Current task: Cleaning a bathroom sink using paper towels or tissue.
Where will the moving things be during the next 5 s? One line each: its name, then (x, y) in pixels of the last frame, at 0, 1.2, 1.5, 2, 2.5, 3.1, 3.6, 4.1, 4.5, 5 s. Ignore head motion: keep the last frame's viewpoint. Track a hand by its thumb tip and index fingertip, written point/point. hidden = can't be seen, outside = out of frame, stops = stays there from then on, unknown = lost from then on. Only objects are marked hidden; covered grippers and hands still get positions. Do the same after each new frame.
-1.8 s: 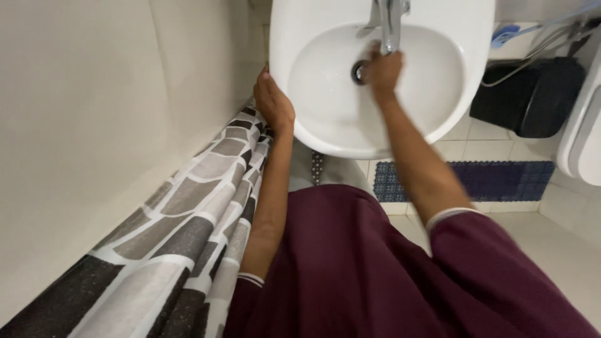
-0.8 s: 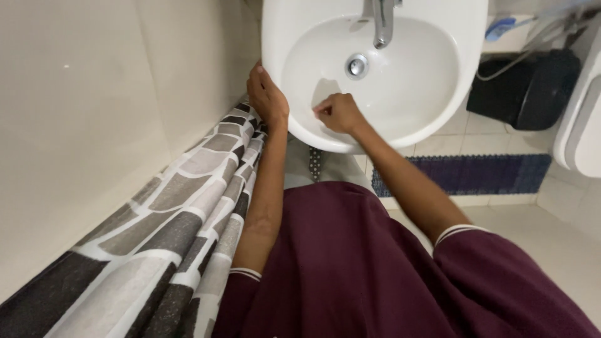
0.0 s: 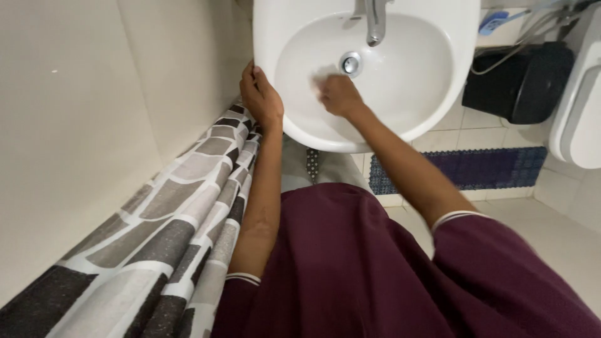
small white tissue wad: (319, 86) (302, 69) (294, 77) (295, 80) (321, 80) (385, 88) (386, 87) (391, 87) (365, 92) (338, 97)
left hand: (257, 69)/(254, 61) (257, 71)/(253, 65) (256, 70)/(253, 63) (256, 70)/(254, 63) (303, 86)/(293, 74) (381, 86)/(376, 75) (381, 79)/(381, 74) (379, 81)/(379, 78) (290, 79)/(283, 68) (278, 67)/(255, 51)
right hand: (325, 95)/(318, 83) (300, 71)/(307, 54) (296, 86)/(297, 63) (288, 85)/(291, 69) (320, 84)/(321, 73) (385, 99)/(386, 85) (393, 92)/(391, 80) (393, 97)/(390, 81) (401, 85)/(398, 82) (373, 109)/(375, 104)

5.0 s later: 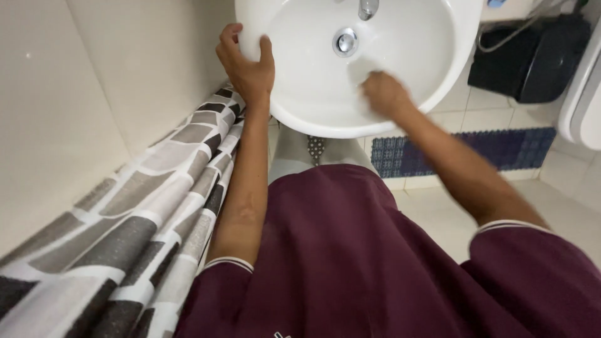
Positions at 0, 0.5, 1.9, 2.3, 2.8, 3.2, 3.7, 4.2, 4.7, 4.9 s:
small white tissue wad: (332, 73) (306, 79) hidden (296, 92) hidden hidden hidden (339, 113) (350, 118) (335, 118)
left hand: (264, 40)/(238, 22) (261, 31)/(225, 20) (261, 21)/(234, 20) (261, 23)/(234, 23) (263, 23)/(238, 23) (262, 22)/(237, 21) (260, 24)/(237, 26) (311, 58)/(290, 36) (352, 123)/(348, 115) (334, 123)/(334, 115)
right hand: (370, 86)/(373, 81) (308, 83)/(308, 77) (386, 82)/(387, 78) (306, 96)/(300, 94) (393, 102)/(395, 100) (356, 122)/(356, 125) (359, 119)/(359, 123) (337, 116)/(332, 110) (359, 120)/(355, 110) (364, 116)/(365, 108)

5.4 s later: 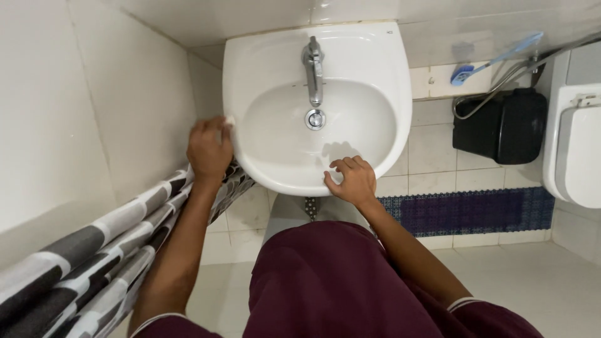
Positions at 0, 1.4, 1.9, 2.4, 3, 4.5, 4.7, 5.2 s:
small white tissue wad: (229, 121) (225, 104) (308, 109) (381, 113) hidden hidden (362, 120) (312, 165)
left hand: (231, 128)/(227, 122) (227, 110)/(224, 104) (285, 171)/(287, 168) (383, 122)/(381, 121) (284, 152)/(285, 145) (314, 117)/(314, 113) (353, 123)/(354, 117) (310, 172)/(310, 164)
right hand: (329, 174)/(334, 168) (329, 172)/(334, 167) (328, 171)/(327, 165) (370, 146)/(372, 146) (352, 157)/(353, 153) (358, 157)/(361, 155) (368, 158)/(368, 165) (324, 172)/(317, 157)

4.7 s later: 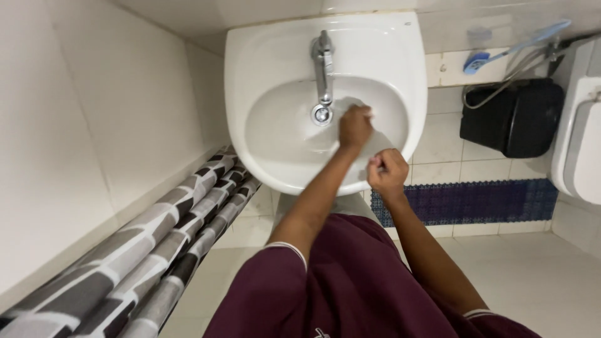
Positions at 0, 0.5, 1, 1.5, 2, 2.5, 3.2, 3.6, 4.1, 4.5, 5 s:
small white tissue wad: (370, 113) (316, 159) (319, 160) (314, 171) (309, 182) (303, 195) (401, 87) (376, 33) (428, 85) (354, 187) hidden
left hand: (361, 116)/(362, 109) (315, 166)/(315, 157) (318, 163)/(315, 158) (318, 168)/(320, 163) (287, 146)/(285, 145) (274, 146)/(271, 154) (272, 146)/(270, 153) (273, 146)/(270, 154) (271, 144)/(269, 153) (272, 143)/(269, 152) (253, 133)/(242, 128)
right hand: (376, 155)/(376, 162) (330, 168)/(323, 152) (315, 170)/(313, 155) (356, 158)/(359, 158) (380, 162)/(382, 163) (313, 191)/(311, 188) (404, 95)/(402, 91) (376, 44)/(376, 34) (426, 90)/(429, 87) (353, 190)/(351, 182) (359, 169)/(359, 169)

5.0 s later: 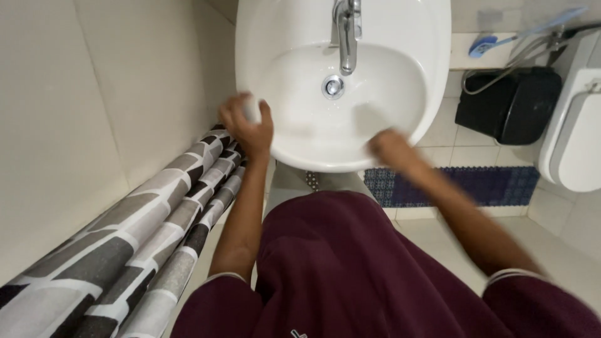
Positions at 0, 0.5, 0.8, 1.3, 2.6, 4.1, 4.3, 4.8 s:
left hand: (264, 103)/(253, 97) (259, 76)/(235, 69) (260, 75)/(236, 68) (261, 76)/(236, 69) (270, 104)/(269, 100) (273, 102)/(273, 103) stops
right hand: (368, 148)/(367, 148) (345, 79)/(348, 74) (310, 88)/(309, 83) (328, 89)/(326, 87) (308, 124)/(308, 124) (304, 156)/(297, 148) (358, 153)/(352, 152) (301, 159)/(301, 153)

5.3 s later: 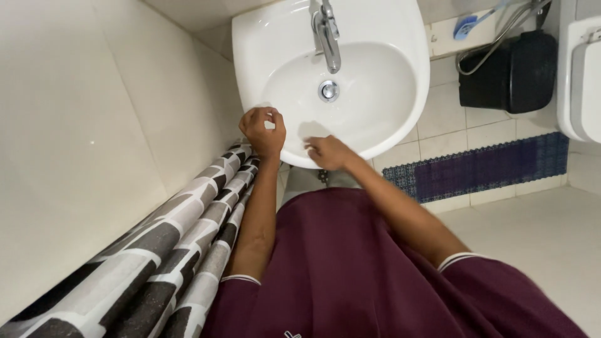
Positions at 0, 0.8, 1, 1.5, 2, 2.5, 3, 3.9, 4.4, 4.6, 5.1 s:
small white tissue wad: (307, 145) hidden hidden hidden hidden (301, 143) (297, 154) (264, 141) (260, 111) (259, 98) (254, 65)
left hand: (271, 111)/(272, 114) (267, 110)/(267, 111) (267, 110)/(268, 111) (268, 111)/(269, 114) (267, 111)/(267, 112) (285, 125)/(281, 121) (299, 161)/(295, 150) (265, 143)/(255, 135) (240, 85)/(228, 73) (247, 109)/(232, 85) (253, 68)/(247, 63)
right hand: (318, 152)/(312, 146) (296, 114)/(297, 113) (343, 121)/(348, 120) (303, 98)/(303, 96) (362, 112)/(363, 106) (302, 150)/(301, 145) (298, 150)/(299, 144) (273, 143)/(272, 136) (323, 131)/(322, 129) (332, 127)/(331, 127) (344, 125)/(341, 126)

